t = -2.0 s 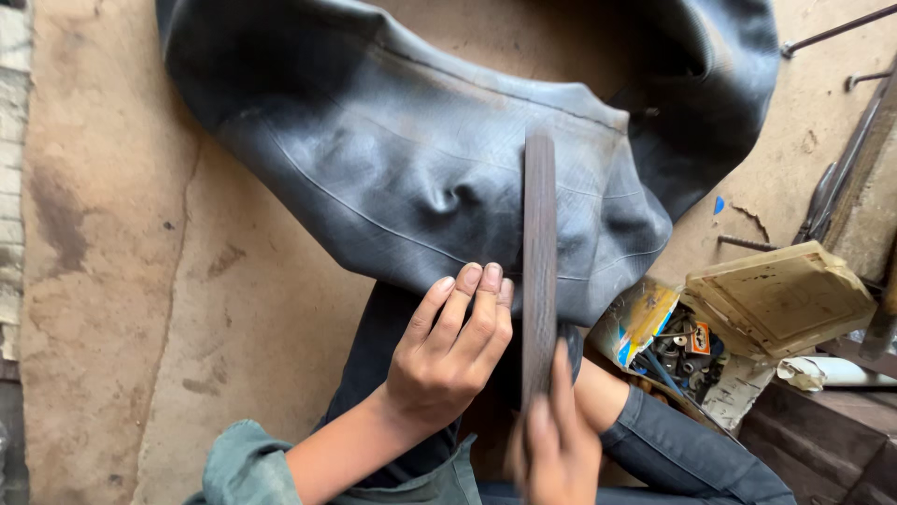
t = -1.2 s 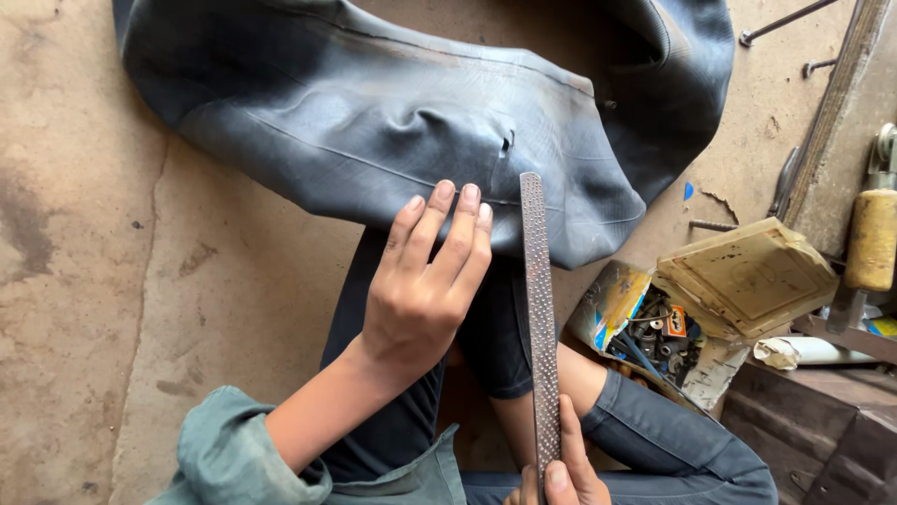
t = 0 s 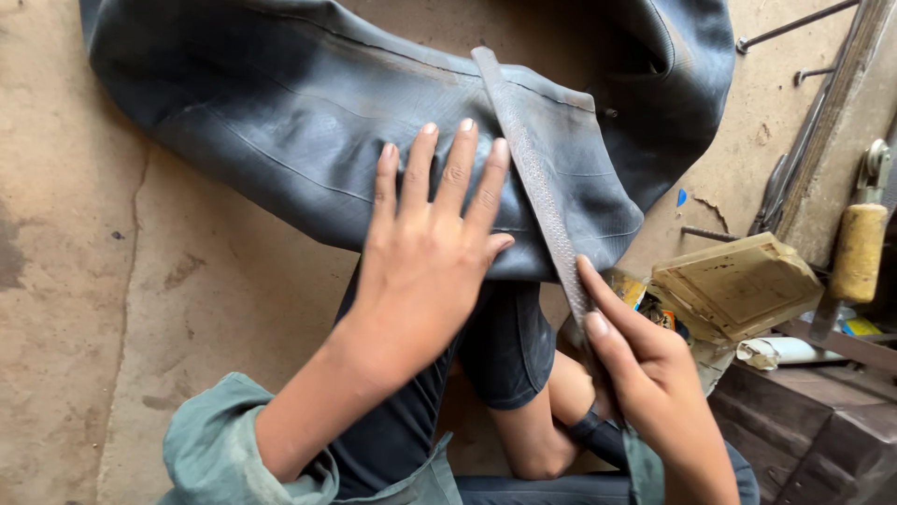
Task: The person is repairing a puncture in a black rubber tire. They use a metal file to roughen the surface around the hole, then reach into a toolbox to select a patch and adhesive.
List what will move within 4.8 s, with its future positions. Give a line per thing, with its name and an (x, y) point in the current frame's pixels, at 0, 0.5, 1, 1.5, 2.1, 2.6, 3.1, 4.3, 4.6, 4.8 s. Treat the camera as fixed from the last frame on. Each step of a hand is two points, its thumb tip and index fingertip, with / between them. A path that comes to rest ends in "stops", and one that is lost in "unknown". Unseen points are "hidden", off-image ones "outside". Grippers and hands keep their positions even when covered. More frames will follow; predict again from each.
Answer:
flat metal file: (549, 224) (581, 228) (575, 204) (476, 131) (472, 99) (466, 132) (583, 226) (551, 182) (393, 109) (534, 162)
black rubber inner tube: (435, 112) (424, 112) (446, 124) (445, 124) (446, 130) (439, 112) (447, 105) (459, 100) (453, 93) (458, 100)
left hand: (508, 237)/(496, 145) (558, 268)/(511, 206) (515, 236)/(509, 223) (524, 235)/(516, 224) (522, 240)/(516, 227) (518, 224)/(508, 214) (518, 225)/(514, 223) (522, 234)/(520, 211) (530, 243)/(525, 210) (527, 246)/(526, 216)
right hand: (598, 334)/(590, 275) (639, 343)/(629, 284) (648, 333)/(638, 273) (618, 274)/(595, 224) (567, 216)/(555, 168) (588, 241)/(566, 194) (664, 296)/(648, 263) (649, 219)/(624, 202) (565, 176)/(541, 159) (645, 208)/(620, 189)

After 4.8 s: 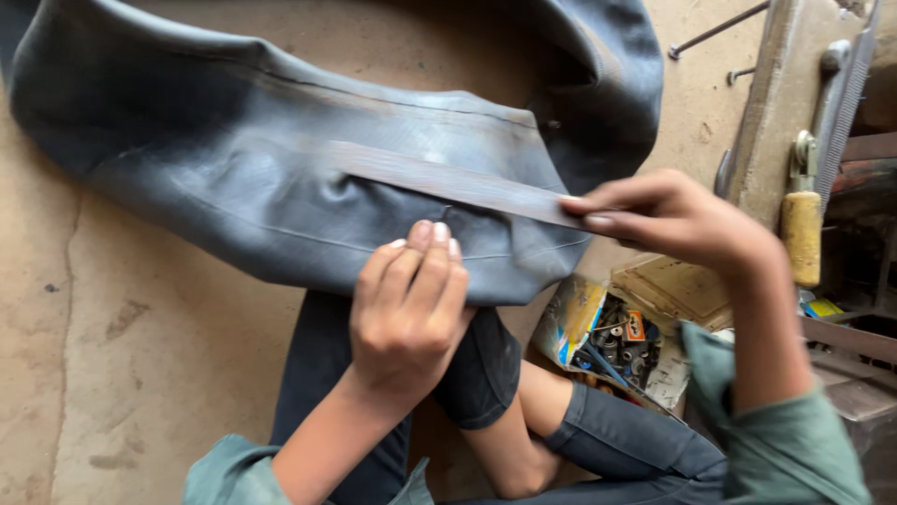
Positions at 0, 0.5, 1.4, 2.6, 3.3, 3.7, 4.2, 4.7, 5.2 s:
flat metal file: (469, 188) (380, 93) (572, 154) (516, 207) (458, 201) (510, 207) (392, 215) (321, 186) (391, 212)
black rubber inner tube: (371, 140) (369, 149) (395, 184) (392, 148) (391, 139) (387, 140) (401, 153) (405, 135) (394, 136)
left hand: (457, 277)/(452, 248) (465, 292)/(457, 248) (445, 281)/(458, 282) (461, 289)/(459, 259) (461, 271)/(461, 264) (458, 274)/(458, 262) (464, 289)/(464, 263) stops
right hand: (579, 227)/(556, 208) (552, 180)/(529, 140) (639, 253)/(641, 231) (574, 217)/(559, 187) (554, 208)/(543, 181) (578, 210)/(574, 188) (521, 204)/(532, 191) (448, 193)/(468, 174) (528, 209)/(547, 204)

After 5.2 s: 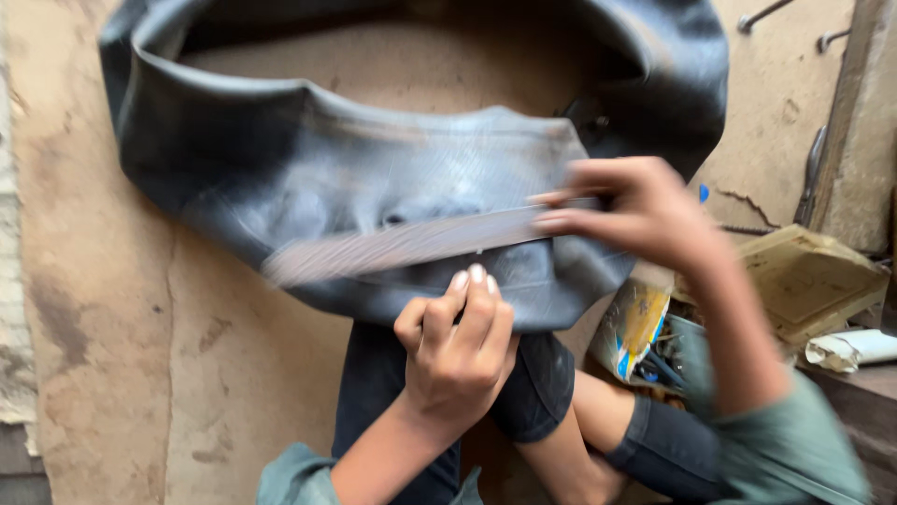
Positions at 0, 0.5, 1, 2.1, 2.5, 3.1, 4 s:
flat metal file: (428, 240) (508, 240) (449, 264) (343, 263) (552, 207) (579, 272) (375, 256)
black rubber inner tube: (421, 171) (424, 170) (427, 174) (429, 170) (425, 172) (444, 180) (441, 181)
left hand: (499, 314)/(492, 291) (507, 315)/(495, 282) (505, 307)/(493, 283) (505, 307)/(488, 280) (500, 311)/(489, 285) (524, 309)/(498, 283) (518, 309)/(493, 285)
right hand: (564, 227)/(585, 219) (606, 228)/(601, 214) (574, 264)/(576, 239) (452, 247)/(486, 215) (620, 213)/(649, 197) (650, 283)/(704, 264) (498, 240)/(536, 206)

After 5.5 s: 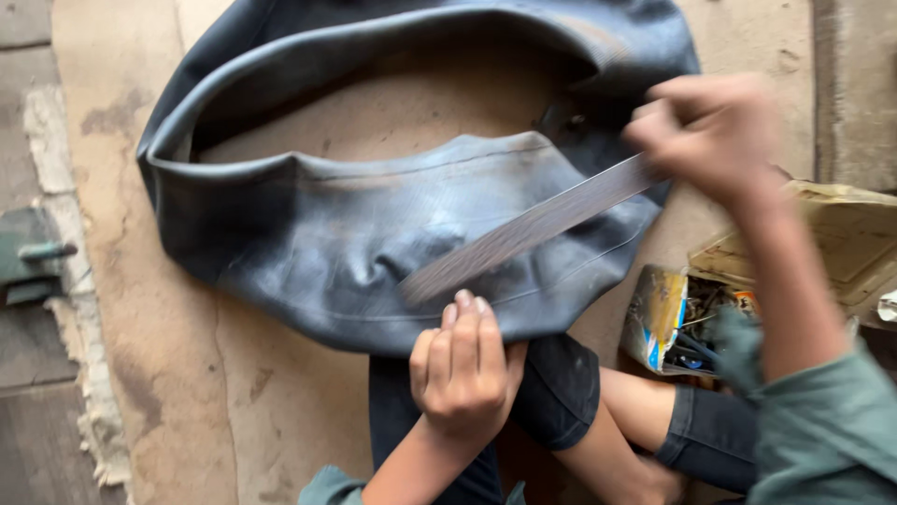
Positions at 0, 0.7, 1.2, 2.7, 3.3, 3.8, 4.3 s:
flat metal file: (544, 220) (558, 197) (465, 271) (508, 261) (455, 273) (600, 208) (508, 250)
left hand: (515, 316)/(476, 297) (522, 316)/(479, 297) (518, 315)/(477, 296) (505, 337)/(496, 310) (525, 359)/(496, 324) stops
right hand: (646, 115)/(655, 125) (629, 105)/(646, 136) (565, 163)/(578, 174) (594, 169)/(606, 193) (534, 163)/(562, 183) (643, 84)/(674, 114) (548, 97)/(564, 115)

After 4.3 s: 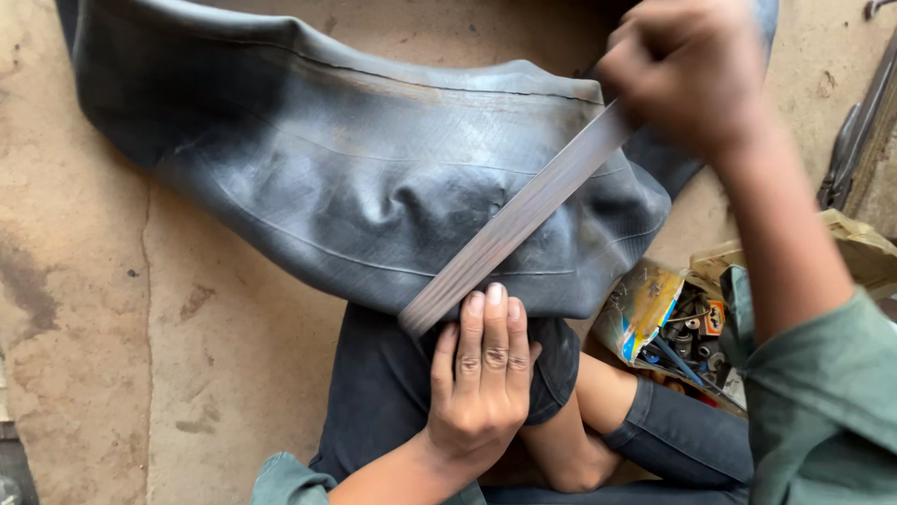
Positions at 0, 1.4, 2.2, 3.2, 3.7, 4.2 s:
flat metal file: (526, 210) (546, 162) (535, 249) (628, 314) (553, 349) (549, 302)
black rubber inner tube: (432, 143) (433, 150) (471, 169) (425, 110) (543, 200) (543, 200)
left hand: (536, 335)/(512, 295) (532, 337)/(508, 302) (492, 325)/(429, 207) (493, 237)/(506, 201) unknown
right hand: (631, 40)/(641, 68) (604, 21)/(616, 30) (650, 229)/(673, 252) (598, 497)/(643, 434) (580, 495)/(594, 436) (588, 425)/(576, 361)

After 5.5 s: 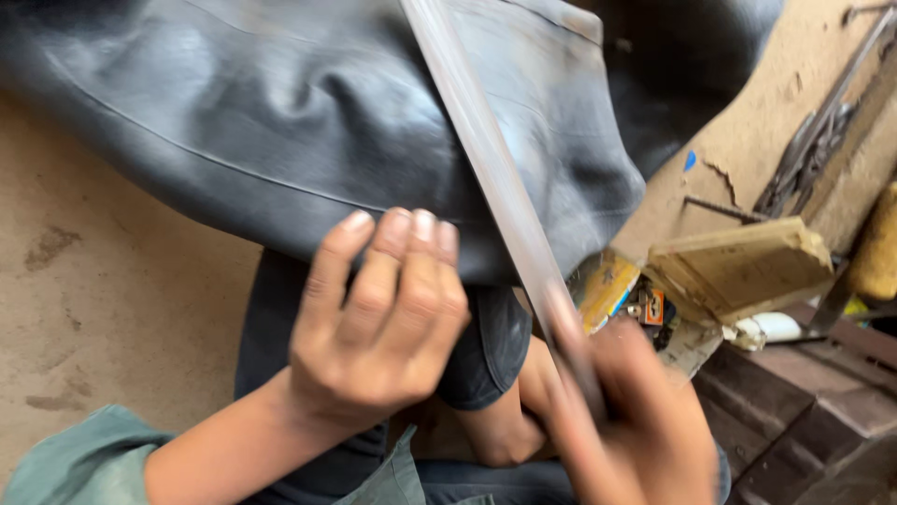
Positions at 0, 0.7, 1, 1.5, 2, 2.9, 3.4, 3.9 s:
flat metal file: (498, 182) (539, 199) (519, 218) (548, 330) (732, 324) (531, 242) (498, 177) (505, 208)
black rubber inner tube: (378, 56) (329, 22) (338, 7) (414, 42) (418, 88) stops
left hand: (442, 255)/(437, 233) (435, 234)/(416, 231) (427, 228)/(421, 220) (456, 249)/(468, 214) (473, 265)/(458, 221) (585, 230)/(493, 55) (470, 50)/(482, 17) (447, 48)/(492, 9)
right hand: (558, 378)/(568, 334) (558, 305)/(570, 260) (519, 318)/(533, 263) (518, 340)/(539, 271) (577, 419)/(611, 355) (564, 387)/(582, 303) (583, 347)/(593, 268) (541, 332)/(554, 256)

